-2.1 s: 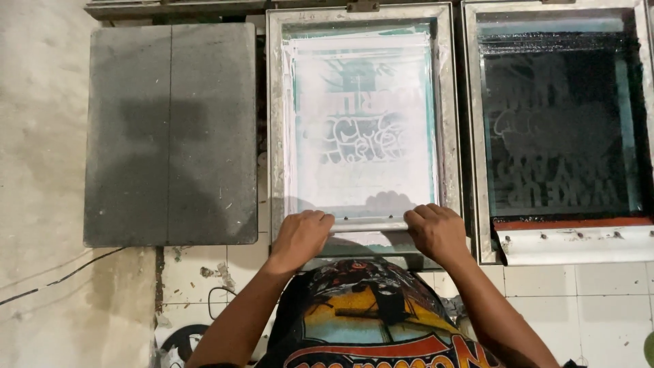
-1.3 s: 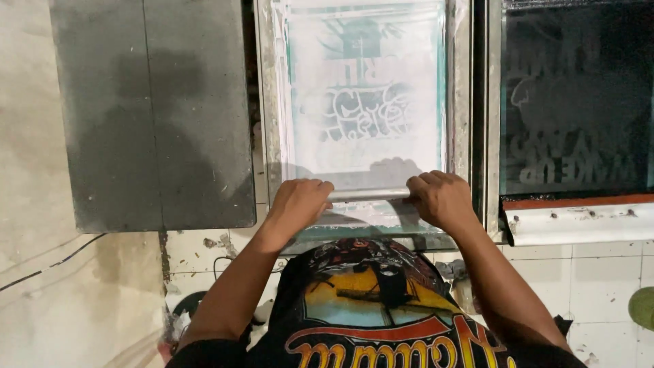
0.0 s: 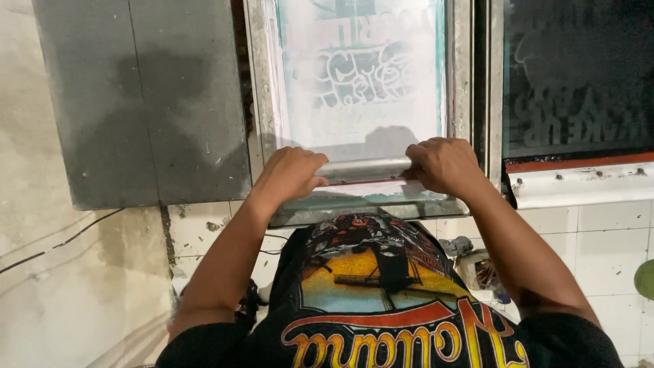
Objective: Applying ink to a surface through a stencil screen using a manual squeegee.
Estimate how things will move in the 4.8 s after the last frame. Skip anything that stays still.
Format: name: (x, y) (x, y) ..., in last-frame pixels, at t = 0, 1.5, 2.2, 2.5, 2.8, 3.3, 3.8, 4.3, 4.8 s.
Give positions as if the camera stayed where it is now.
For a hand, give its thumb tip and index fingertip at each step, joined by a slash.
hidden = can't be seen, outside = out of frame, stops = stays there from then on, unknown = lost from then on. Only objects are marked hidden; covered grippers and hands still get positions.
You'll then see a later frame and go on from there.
aluminum squeegee with red blade and white ink: (368, 171) (362, 102) (359, 7) outside outside outside outside outside (366, 10)
left hand: (322, 185)/(318, 173) (322, 107)/(322, 86) (319, 14)/outside outside outside outside (313, 1)/outside outside (319, 10)/outside
right hand: (408, 176)/(419, 165) (393, 107)/(399, 79) (396, 13)/outside outside outside outside outside outside (399, 9)/(397, 6)

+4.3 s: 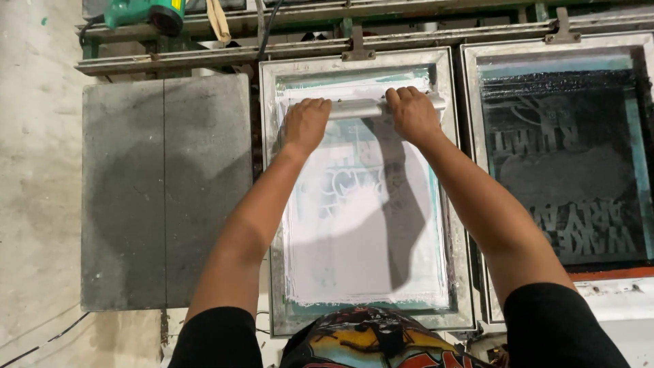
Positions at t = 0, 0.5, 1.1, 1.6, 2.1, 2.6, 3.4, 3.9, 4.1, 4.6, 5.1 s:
aluminum squeegee with red blade and white ink: (365, 107) (367, 142) (369, 208) (371, 277) (369, 300) (370, 277) (359, 87) (356, 76) (356, 75) (361, 78) (362, 87)
left hand: (318, 113)/(326, 111) (326, 144)/(330, 136) (327, 213)/(332, 205) (328, 279)/(334, 268) (325, 300)/(332, 296) (325, 286)/(328, 277) (315, 97)/(312, 93) (312, 83)/(308, 80) (312, 82)/(308, 79) (331, 90)/(320, 85) (324, 95)/(317, 97)
right hand: (398, 107)/(394, 102) (395, 140)/(393, 139) (398, 205)/(396, 203) (402, 275)/(396, 268) (408, 305)/(407, 304) (419, 283)/(412, 279) (398, 89)/(391, 76) (396, 77)/(396, 69) (394, 76)/(393, 63) (381, 88)/(398, 77) (393, 87)/(395, 85)

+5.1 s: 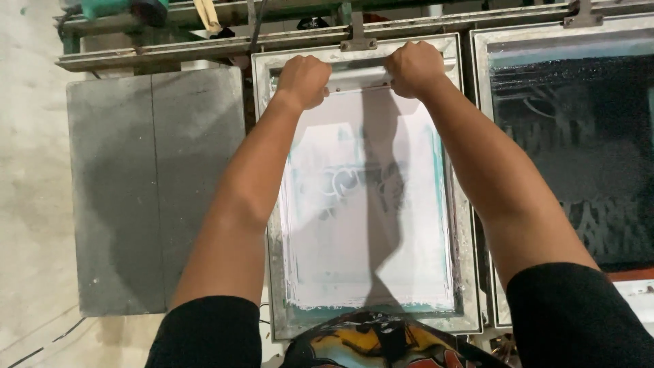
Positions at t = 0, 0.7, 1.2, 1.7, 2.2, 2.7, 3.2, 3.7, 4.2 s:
aluminum squeegee with red blade and white ink: (363, 79) (369, 125) (372, 164) (375, 203) (376, 251) (380, 301) (380, 304) (383, 309) (388, 315)
left hand: (321, 88)/(314, 91) (325, 132)/(314, 136) (328, 170)/(319, 176) (333, 211)/(326, 216) (331, 256)/(329, 264) (338, 305)/(337, 308) (338, 301)/(336, 309) (336, 316)/(337, 311) (329, 326)/(336, 315)
right hand: (396, 78)/(398, 76) (406, 121)/(406, 126) (409, 159)/(411, 164) (413, 206)/(411, 201) (415, 249)/(415, 250) (415, 297)/(417, 300) (417, 309)/(413, 302) (429, 315)/(429, 306) (439, 317)/(439, 310)

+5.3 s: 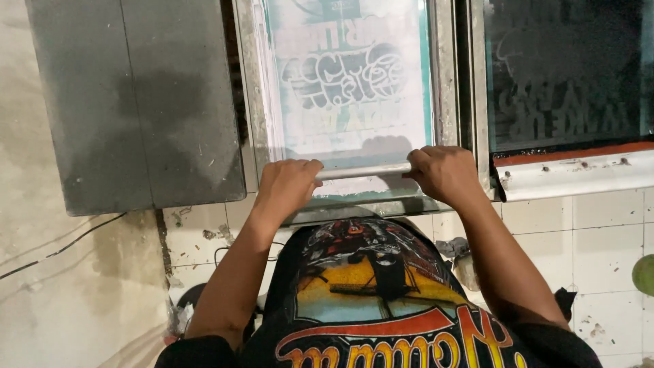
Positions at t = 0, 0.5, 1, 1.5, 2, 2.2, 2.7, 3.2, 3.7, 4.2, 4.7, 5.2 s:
aluminum squeegee with red blade and white ink: (368, 172) (367, 174) (367, 175) (366, 170) (364, 169) (363, 149) outside outside outside outside outside outside
left hand: (313, 181)/(315, 176) (316, 185)/(316, 177) (315, 182)/(317, 178) (307, 179)/(311, 171) (310, 180)/(309, 177) (310, 158)/(306, 155) outside outside outside outside outside outside
right hand: (412, 172)/(420, 166) (412, 167)/(415, 168) (413, 168)/(417, 169) (418, 170)/(421, 163) (409, 171)/(414, 160) (413, 154)/(418, 139) outside outside outside outside outside outside

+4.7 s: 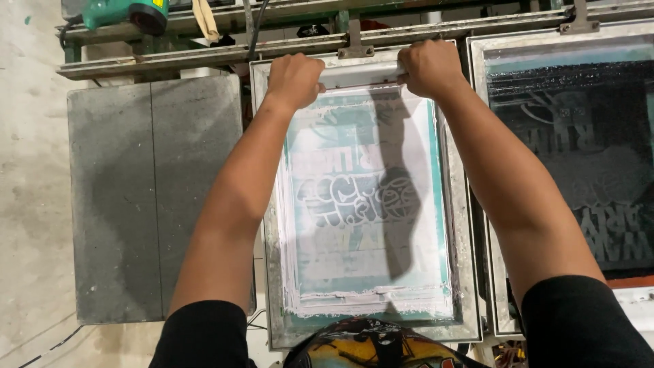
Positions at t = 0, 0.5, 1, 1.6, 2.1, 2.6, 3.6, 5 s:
aluminum squeegee with red blade and white ink: (363, 75) (361, 78) (361, 80) (365, 91) (368, 133) (372, 179) (379, 273) (379, 316)
left hand: (321, 86)/(310, 86) (332, 95)/(312, 87) (326, 94)/(312, 91) (323, 104)/(312, 106) (324, 142)/(314, 146) (327, 187)/(319, 190) (331, 273)/(327, 289) (332, 317)/(330, 320)
right hand: (401, 78)/(411, 72) (384, 90)/(404, 78) (387, 87)/(402, 78) (400, 92)/(407, 96) (406, 130)/(411, 135) (417, 175)/(418, 184) (422, 271)/(423, 273) (416, 325)/(418, 320)

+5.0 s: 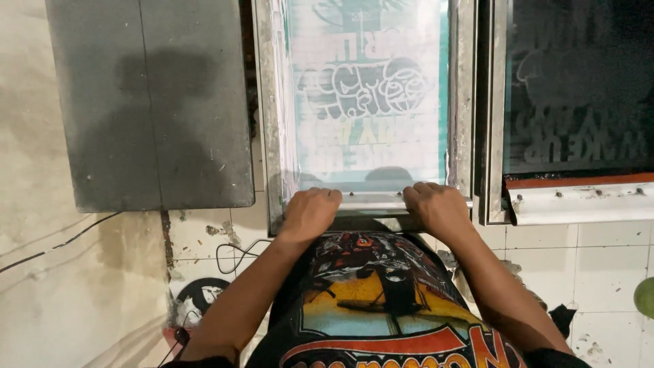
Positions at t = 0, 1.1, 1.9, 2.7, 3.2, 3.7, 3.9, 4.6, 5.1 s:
aluminum squeegee with red blade and white ink: (377, 200) (376, 172) (373, 178) (373, 163) (370, 188) (369, 184) (370, 176) (368, 141) (366, 103)
left hand: (332, 203)/(330, 206) (328, 182)/(326, 179) (331, 187)/(327, 178) (334, 174)/(332, 157) (331, 202)/(332, 179) (333, 196)/(331, 177) (333, 188)/(330, 168) (332, 154)/(331, 130) (330, 115)/(331, 91)
right hand: (413, 208)/(415, 204) (406, 181)/(414, 173) (403, 188)/(411, 175) (405, 171)/(414, 155) (403, 198)/(408, 181) (398, 195)/(404, 175) (399, 188)/(406, 168) (400, 155)/(403, 131) (400, 115)/(404, 90)

